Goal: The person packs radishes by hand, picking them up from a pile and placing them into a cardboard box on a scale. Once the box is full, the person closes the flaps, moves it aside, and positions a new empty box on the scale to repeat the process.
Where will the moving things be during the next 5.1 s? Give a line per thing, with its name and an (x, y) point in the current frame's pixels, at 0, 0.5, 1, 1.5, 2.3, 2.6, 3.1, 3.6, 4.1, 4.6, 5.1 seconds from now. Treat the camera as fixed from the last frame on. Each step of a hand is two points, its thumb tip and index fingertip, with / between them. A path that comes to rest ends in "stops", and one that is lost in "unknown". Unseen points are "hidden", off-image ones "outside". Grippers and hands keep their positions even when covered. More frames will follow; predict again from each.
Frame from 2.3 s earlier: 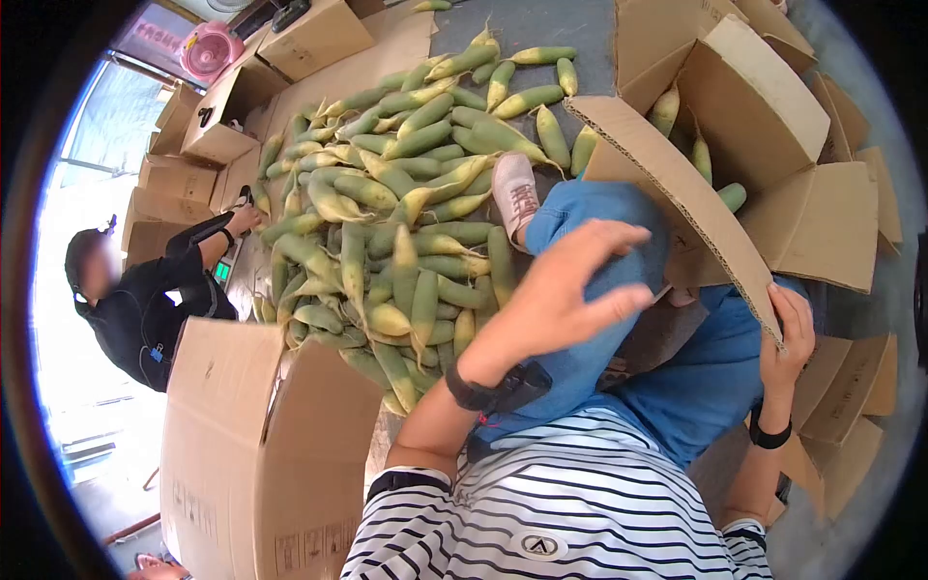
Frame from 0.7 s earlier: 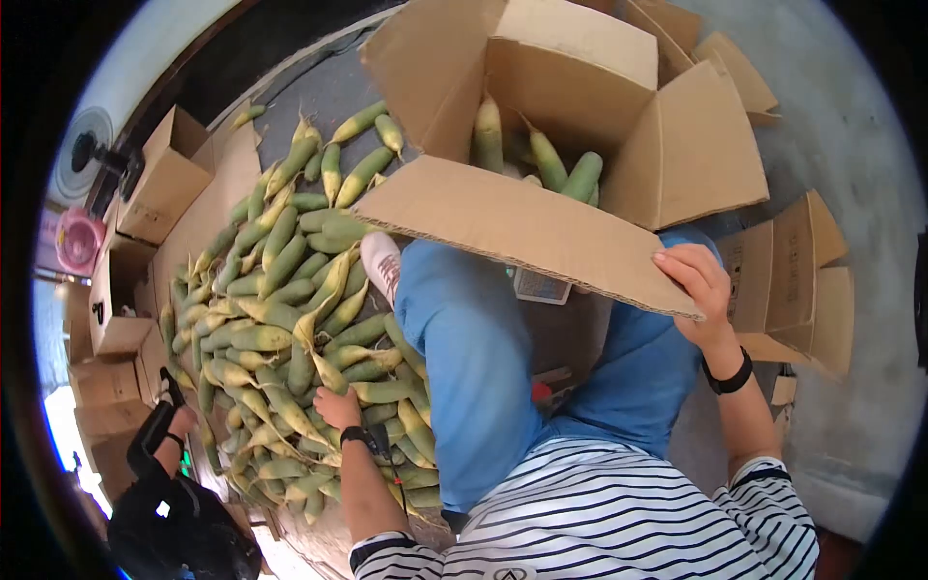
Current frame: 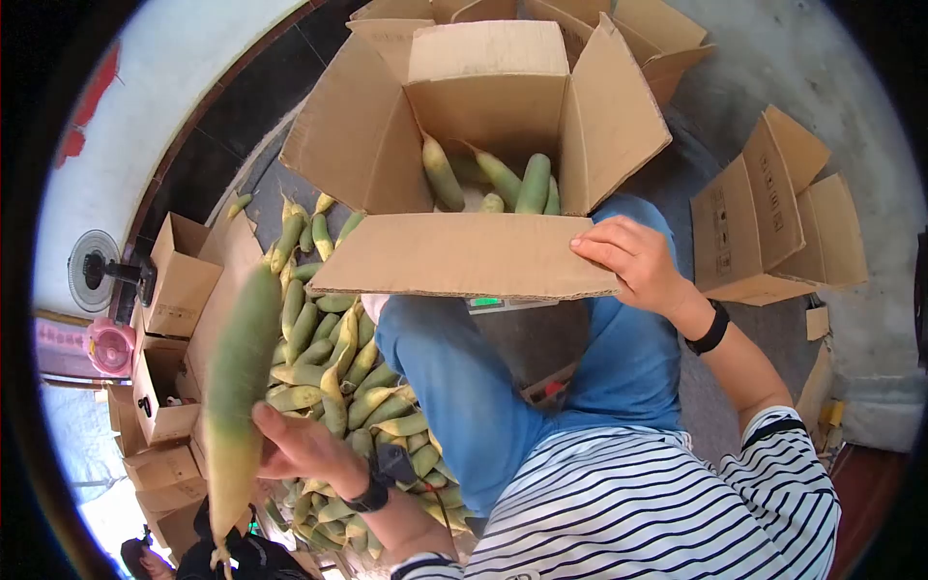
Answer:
cardboard box: (481, 159) (489, 170) (490, 170) (489, 161) (485, 164) (482, 172) (493, 176) (481, 167) (480, 156) (485, 151) (484, 167)
green radish: (239, 384) (460, 179) stops
green radish: hidden hidden (331, 454) (331, 450) (322, 147) (477, 184) (477, 184) (477, 184) (477, 184) (477, 184) hidden
green radish: hidden hidden hidden hidden hidden hidden (400, 397) (408, 394) (290, 317) (534, 180) (534, 180)
left hand: (250, 405)/(219, 406) (359, 340)/(325, 326) (374, 468)/(362, 473) (362, 446)/(368, 452) (200, 360)/(245, 300) (287, 393)/(313, 367) (409, 426)/(387, 426) (403, 411)/(417, 414) (306, 423)/(302, 391) (414, 365)/(382, 338) (399, 345)/(374, 330)
right hand: (602, 263)/(579, 243) (604, 261)/(580, 246) (593, 259)/(573, 244) (593, 255)/(572, 238) (587, 266)/(570, 244) (596, 259)/(575, 237) (591, 259)/(568, 241) (588, 263)/(567, 243) (597, 259)/(572, 243) (603, 261)/(579, 242) (610, 250)/(593, 231)

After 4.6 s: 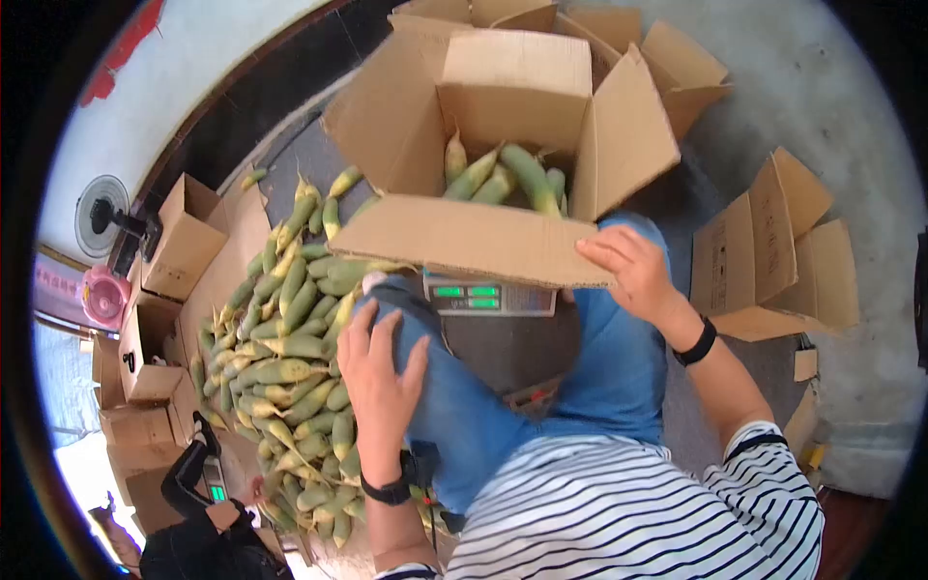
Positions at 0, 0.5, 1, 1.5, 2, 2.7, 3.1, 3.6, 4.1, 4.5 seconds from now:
cardboard box: (766, 254) (766, 254) (766, 254) (766, 254) (784, 262) (744, 183) (719, 163) stops
left hand: (414, 342)/(388, 310) (401, 323)/(380, 305) (399, 321)/(375, 312) (403, 324)/(376, 321) (394, 325)/(374, 319) (375, 335)/(359, 329) (371, 339)/(357, 334) (370, 348)/(351, 346) (373, 346)/(355, 340) (314, 211)/(309, 213)
right hand: (605, 267)/(584, 246) (613, 256)/(599, 235) (641, 245)/(632, 230) (663, 253)/(663, 233) (781, 251)/(786, 258) (779, 132)/(775, 141) (663, 172)/(657, 162) (668, 344)/(652, 338) outside (823, 443)/(804, 421)

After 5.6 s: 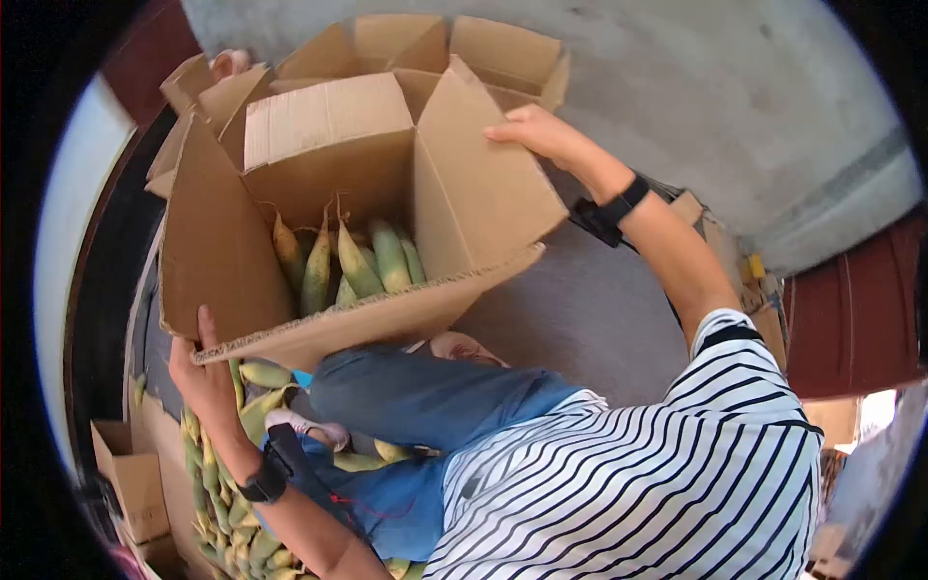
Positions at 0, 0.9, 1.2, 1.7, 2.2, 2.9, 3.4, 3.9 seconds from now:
cardboard box: (348, 225) (713, 346) (713, 346) (713, 346) hidden hidden hidden hidden
cardboard box: (508, 70) (508, 70) (508, 70) (468, 134) (460, 186) (198, 350) (206, 420) (204, 454)
left hand: (201, 310)/(204, 317) (423, 318)/(409, 290) (284, 449)/(264, 439) (286, 454)/(266, 447) (290, 442)/(271, 437) (277, 449)/(260, 446) (268, 455)/(254, 456) (247, 527)/(241, 517)
right hand: (486, 132)/(494, 147) (689, 165)/(694, 165) (520, 120)/(530, 83) (520, 149)/(527, 146) (518, 175)/(540, 172) (332, 314)/(330, 301) (289, 330)/(280, 312) (340, 367)/(293, 365)

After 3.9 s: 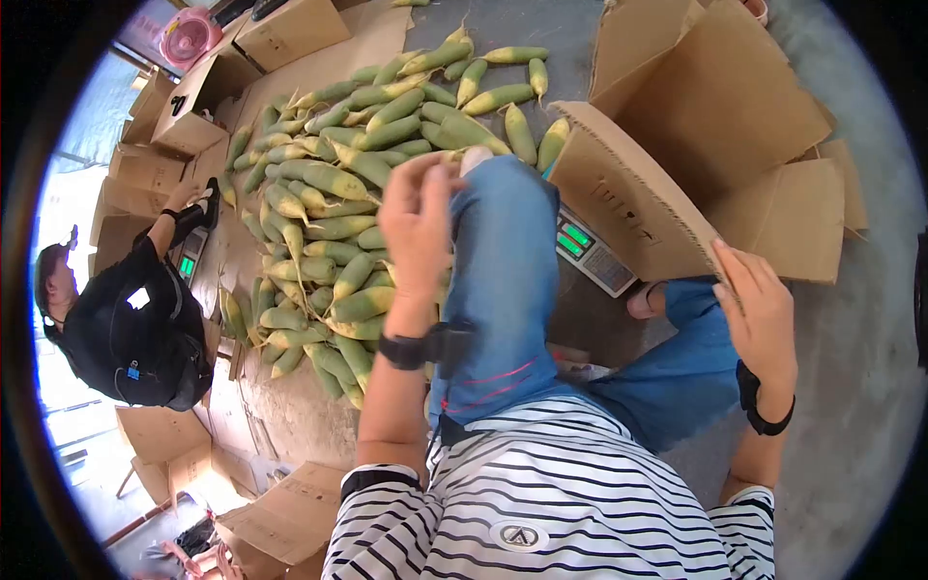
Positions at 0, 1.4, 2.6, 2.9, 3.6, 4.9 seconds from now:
cardboard box: (703, 159) (759, 162) (739, 177) (730, 178) (721, 175) (682, 151)
green radish: (362, 304) (391, 193) hidden hidden hidden hidden
left hand: (436, 168)/(442, 156) (390, 224)/(355, 194) (622, 179)/(624, 140) (594, 161)/(607, 137) (595, 160)/(572, 89) (411, 296)/(395, 306)
right hand: (723, 289)/(722, 241) (754, 293)/(733, 223) (751, 295)/(735, 236) (767, 303)/(741, 245) (762, 296)/(754, 240) (774, 266)/(761, 227)

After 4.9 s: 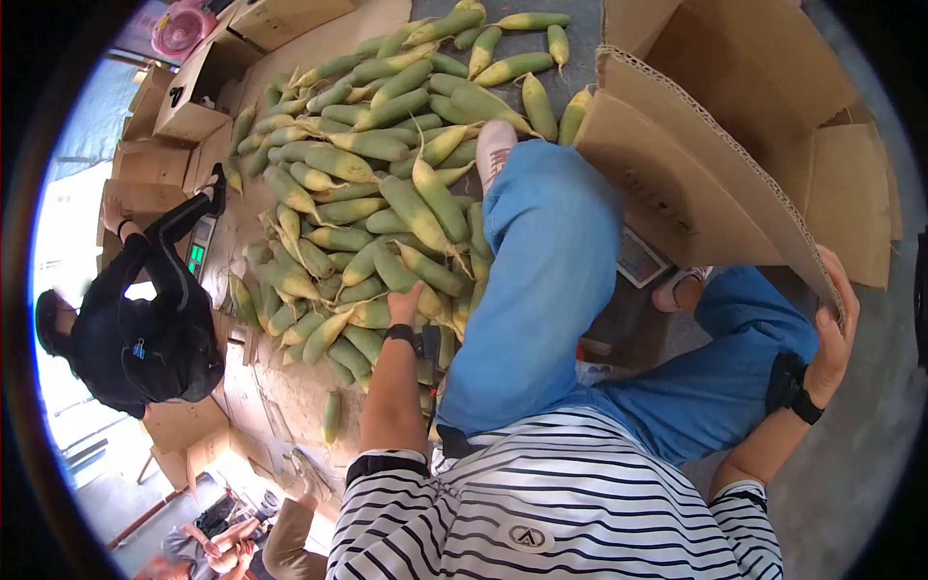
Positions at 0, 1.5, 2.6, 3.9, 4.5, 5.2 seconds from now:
cardboard box: (732, 152) (765, 169) (814, 193) (751, 143) (745, 154) (758, 183)
green radish: (394, 271) (740, 214) stops
green radish: hidden (431, 271) (406, 111) hidden (686, 211) (686, 211)
green radish: (415, 215) (415, 215) hidden (424, 198) (417, 199) (408, 183)
left hand: (422, 283)/(406, 291) (432, 244)/(417, 238) (392, 183)/(400, 164) (457, 225)/(436, 233) (454, 214)/(445, 222) (414, 224)/(423, 222)
right hand: (823, 309)/(812, 252) (827, 328)/(809, 268) unknown

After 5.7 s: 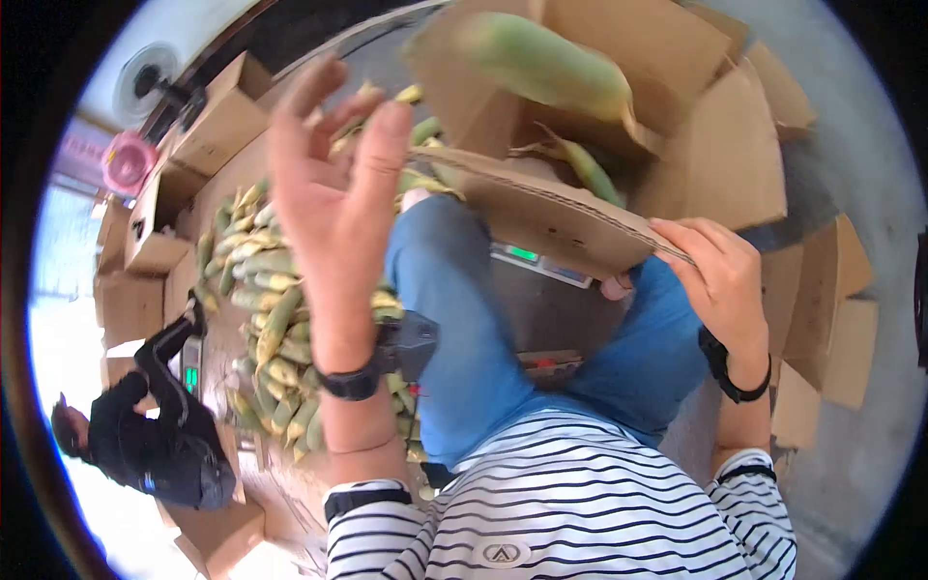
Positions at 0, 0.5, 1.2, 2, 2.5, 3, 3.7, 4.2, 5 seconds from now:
cardboard box: (594, 145) (568, 146) (577, 155) (597, 131) (595, 155) (580, 166) (568, 165) (585, 144) (611, 109)
green radish: (548, 65) (635, 147) stops
green radish: hidden (315, 422) (316, 421) (269, 137) (569, 163) (569, 163) (569, 163) (569, 163) hidden
green radish: hidden (365, 387) (365, 387) (365, 387) (365, 387) (365, 387) (364, 383) (316, 292) (653, 149)
left hand: (400, 109)/(337, 64) (411, 351)/(401, 349) (342, 392)/(339, 392) (131, 342)/(133, 300) (346, 276)/(347, 271) (381, 393)/(369, 397) (362, 370)/(372, 386) (323, 300)/(308, 296) (567, 150)/(592, 72)
right hand: (668, 258)/(663, 226) (673, 285)/(667, 250) (682, 256)/(676, 230) (676, 267)/(674, 231) (677, 266)/(672, 235) (686, 257)/(676, 228) (691, 255)/(682, 227) (673, 260)/(673, 227) (690, 264)/(677, 235)

